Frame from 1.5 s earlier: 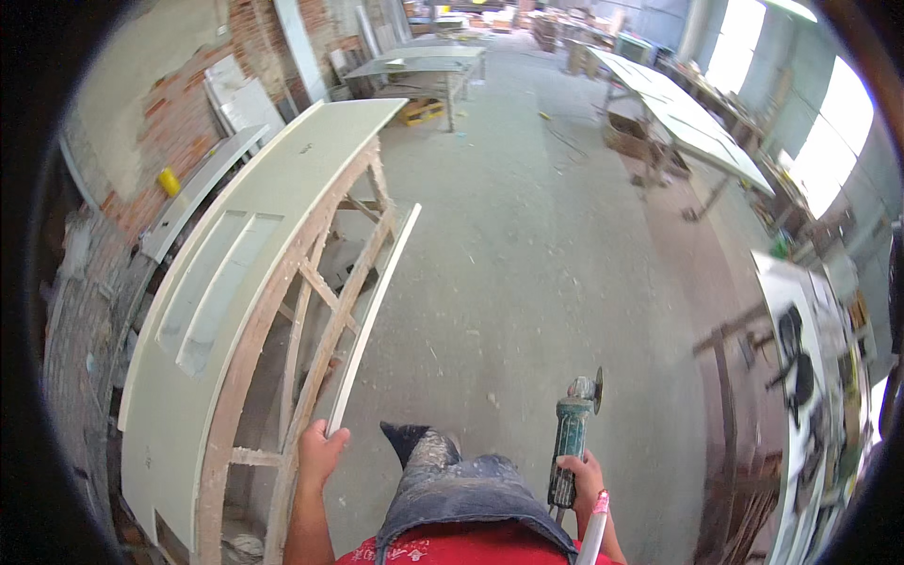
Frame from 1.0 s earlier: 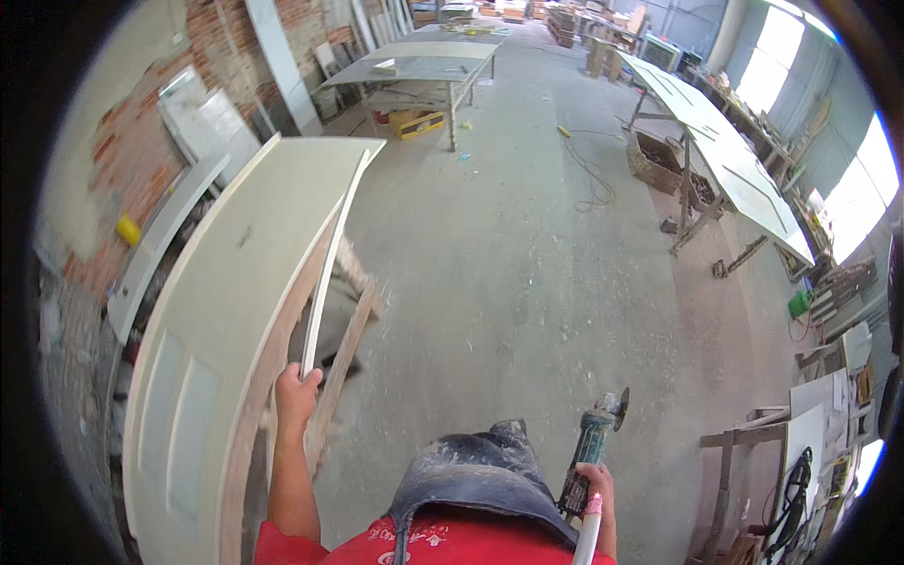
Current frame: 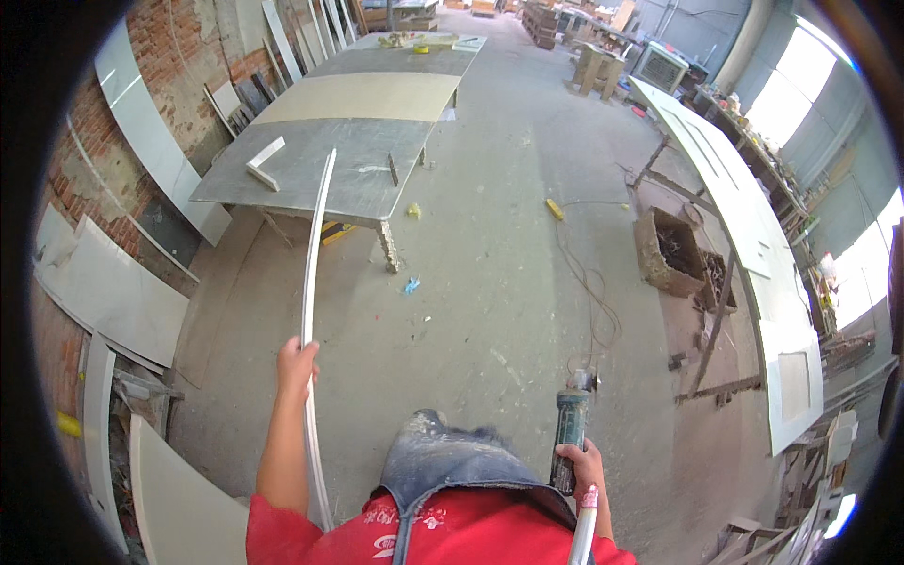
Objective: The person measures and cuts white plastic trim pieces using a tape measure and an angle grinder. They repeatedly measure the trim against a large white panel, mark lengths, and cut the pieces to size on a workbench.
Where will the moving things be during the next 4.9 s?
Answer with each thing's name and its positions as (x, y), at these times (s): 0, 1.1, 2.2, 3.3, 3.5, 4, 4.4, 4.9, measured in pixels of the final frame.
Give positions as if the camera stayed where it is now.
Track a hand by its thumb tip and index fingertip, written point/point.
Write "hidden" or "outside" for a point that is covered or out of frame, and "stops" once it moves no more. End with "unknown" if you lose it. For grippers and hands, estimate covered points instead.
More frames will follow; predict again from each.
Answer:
teal angle grinder: (571, 429) (530, 105) (536, 143) (525, 155) (526, 155) (525, 155) (525, 150) (536, 85)
long white trim strip: (308, 318) (376, 135) hidden hidden hidden hidden hidden (364, 143)
long white trim strip: (311, 318) (378, 135) hidden hidden hidden hidden hidden (367, 143)
long white trim strip: (314, 318) (381, 135) hidden hidden hidden hidden hidden (371, 144)
left hand: (315, 343)/(312, 351) (345, 176)/(339, 174) (516, 154)/(518, 164) (511, 161)/(514, 172) (512, 159)/(515, 172) (512, 158)/(515, 171) (511, 156)/(513, 168) (521, 105)/(520, 113)
right hand: (561, 449)/(565, 443) (526, 136)/(533, 146) (555, 213)/(557, 221) (552, 223)/(554, 228) (552, 224)/(553, 227) (551, 225)/(552, 228) (552, 224)/(552, 226) (588, 178)/(583, 181)

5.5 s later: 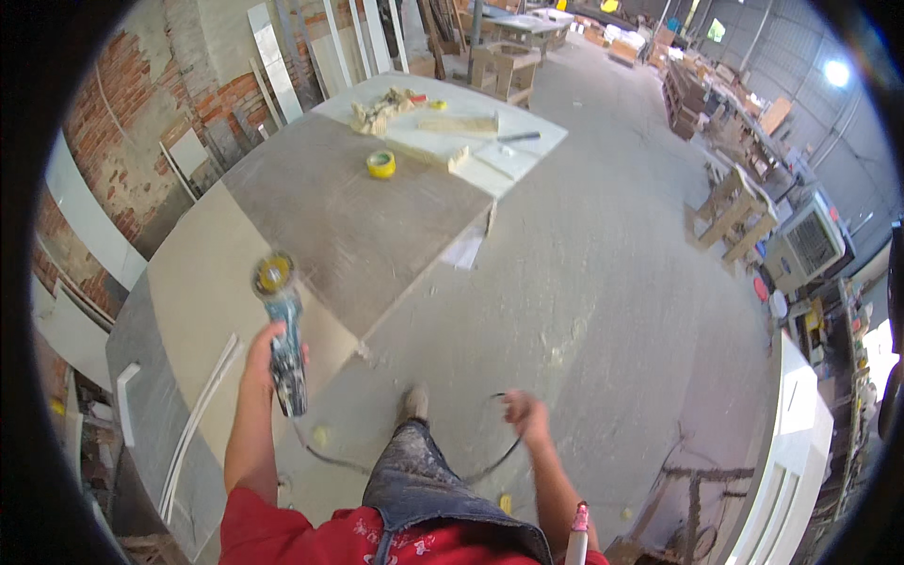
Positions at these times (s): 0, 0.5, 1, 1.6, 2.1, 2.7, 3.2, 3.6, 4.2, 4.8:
teal angle grinder: (284, 328) (299, 298) (304, 284) (316, 299) (316, 299) (316, 299) hidden hidden hidden hidden
yellow tape measure: (438, 105) (438, 105) (443, 112) (448, 116) (459, 365) (386, 545) outside outside hidden hidden
left hand: (279, 322)/(293, 327) (314, 330)/(312, 325) (315, 331)/(307, 334) (419, 404)/(390, 429) (458, 403)/(445, 401) outside unknown
right hand: (514, 404)/(508, 400) (505, 251)/(506, 244) (448, 119)/(453, 112) (449, 111)/(442, 117) (459, 381)/(426, 393) (398, 552)/(398, 547) outside outside unknown

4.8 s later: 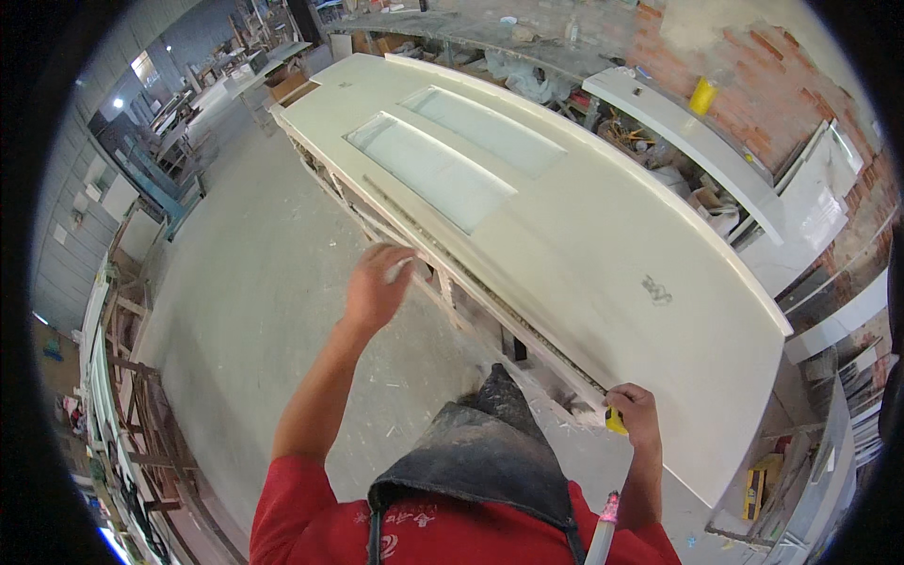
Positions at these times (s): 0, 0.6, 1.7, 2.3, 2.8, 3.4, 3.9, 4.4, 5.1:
yellow tape measure: (617, 420) (536, 288) (516, 266) (519, 261) (523, 263) (502, 333) outside outside outside
left hand: (405, 269)/(408, 255) (417, 191)/(420, 191) (402, 177)/(405, 175) (399, 172)/(401, 171) (398, 173)/(401, 172) (460, 185)/(463, 182) (675, 471)/(690, 476) (743, 540)/(747, 538) (772, 533)/(780, 522)
right hand: (611, 398)/(607, 399) (540, 290)/(538, 294) (525, 269)/(529, 276) (521, 267)/(528, 270) (520, 270)/(527, 272) (512, 323)/(518, 324) (578, 556)/(579, 548) outside outside

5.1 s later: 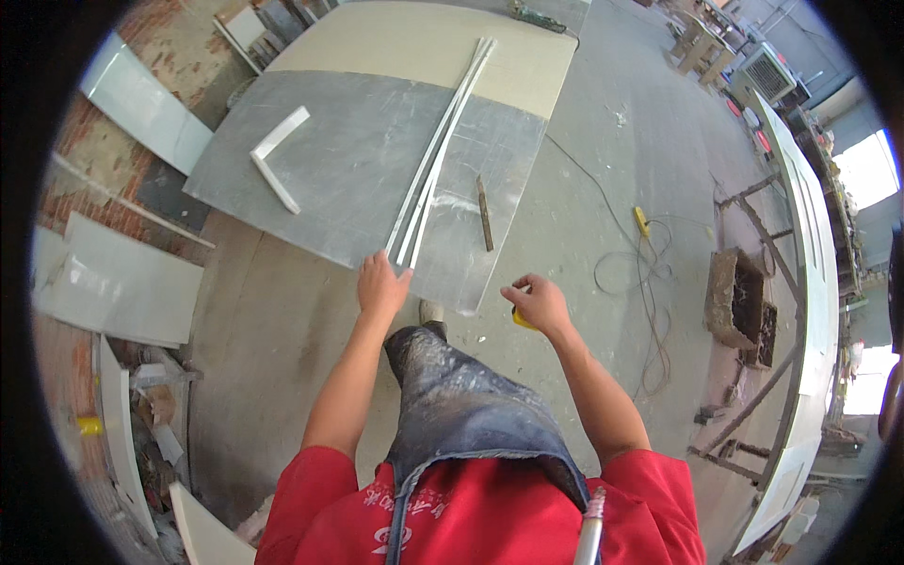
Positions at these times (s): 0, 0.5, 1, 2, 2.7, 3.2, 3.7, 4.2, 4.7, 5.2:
long white trim strip: (429, 145) (439, 129) (431, 154) (442, 124) (511, 142) (566, 193) (538, 225) (539, 212) (438, 158) (431, 149)
long white trim strip: (436, 148) (447, 127) (447, 132) (447, 137) (447, 137) (447, 137) (413, 129) (411, 145) stops
long white trim strip: (442, 151) (442, 151) (462, 131) (475, 143) (475, 143) (475, 143) (432, 130) (422, 151) (424, 150) (432, 159)
yellow tape measure: (524, 316) (491, 246) (488, 196) (501, 190) stops
rusty flat metal file: (484, 213) (484, 201) (493, 142) stops
left hand: (405, 273)/(384, 254) (414, 242)/(407, 238) (434, 260)/(424, 261) (403, 237)/(401, 235) (345, 222)/(340, 212) (440, 242)/(426, 226) (371, 238)/(368, 231) (337, 287)/(332, 275) (360, 299)/(343, 289) (358, 302)/(346, 301)
right hand: (504, 294)/(517, 293) (486, 226)/(497, 234) (486, 185)/(496, 182) (460, 201)/(475, 194) (554, 116)/(550, 103) (613, 264)/(618, 253) (645, 260)/(646, 247) (604, 157)/(595, 147) (480, 108)/(473, 103) (459, 113)/(449, 107)

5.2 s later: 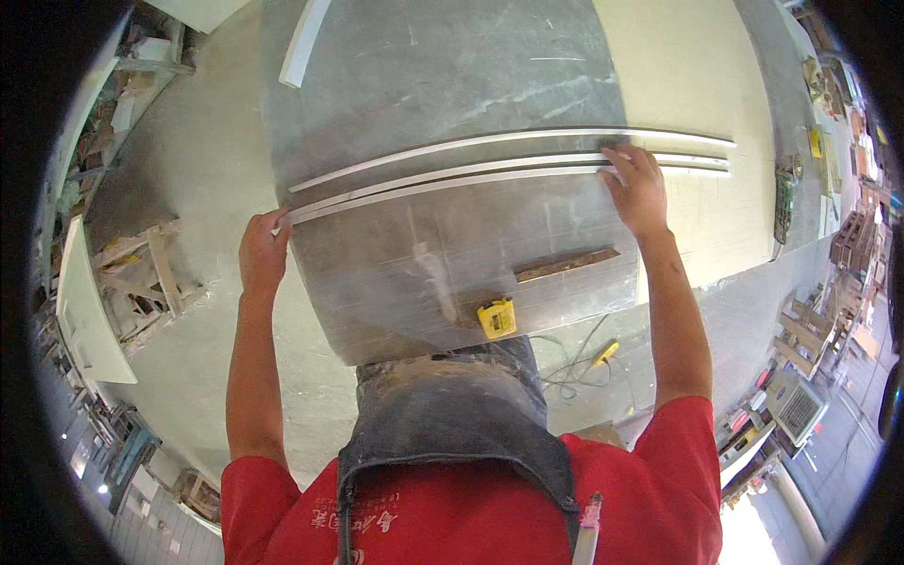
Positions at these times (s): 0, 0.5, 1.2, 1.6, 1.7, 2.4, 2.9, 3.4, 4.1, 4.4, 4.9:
long white trim strip: (520, 174) (488, 184) (500, 176) (501, 170) (502, 168) (505, 167) (505, 164) (481, 194) stops
long white trim strip: (520, 162) (485, 175) (498, 169) (501, 163) (502, 162) (502, 160) (504, 157) (480, 186) stops
yellow tape measure: (497, 318) (497, 318) (497, 318) (497, 318) (497, 318) (498, 320) (501, 317) (385, 287) (228, 254) (249, 246) (254, 245)
left hand: (288, 229)/(282, 211) (286, 236)/(274, 218) (281, 233)/(277, 227) (279, 229)/(274, 224) (279, 229)/(274, 223) (294, 236)/(282, 224) (292, 230)/(281, 218) (412, 309)/(400, 240) (249, 255)/(255, 247) (260, 249)/(264, 246) (266, 248)/(271, 245)
right hand: (604, 173)/(606, 152) (598, 171)/(601, 155) (598, 171)/(599, 155) (593, 169)/(595, 152) (593, 166)/(596, 147) (494, 330)/(510, 296) (496, 326)/(513, 293) (406, 294)/(409, 261) (646, 174)/(638, 175) (674, 180)/(666, 180) (674, 186)/(667, 186)

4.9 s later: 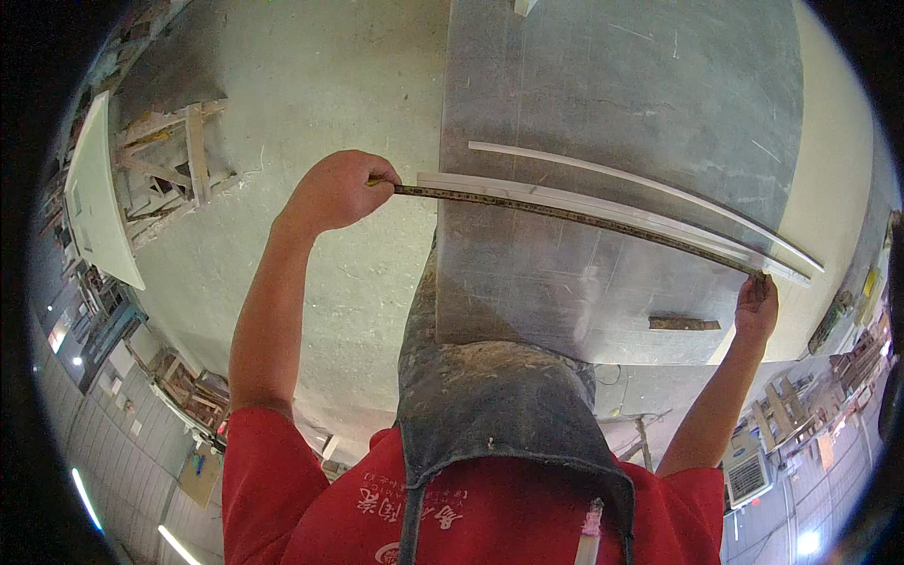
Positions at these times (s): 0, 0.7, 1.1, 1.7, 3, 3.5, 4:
right hand: (768, 277)/(762, 274) (759, 272)/(753, 269) (754, 269)/(748, 267) (756, 269)/(750, 266) (774, 282)/(770, 280) (783, 284)/(778, 282) (787, 282)/(783, 281)

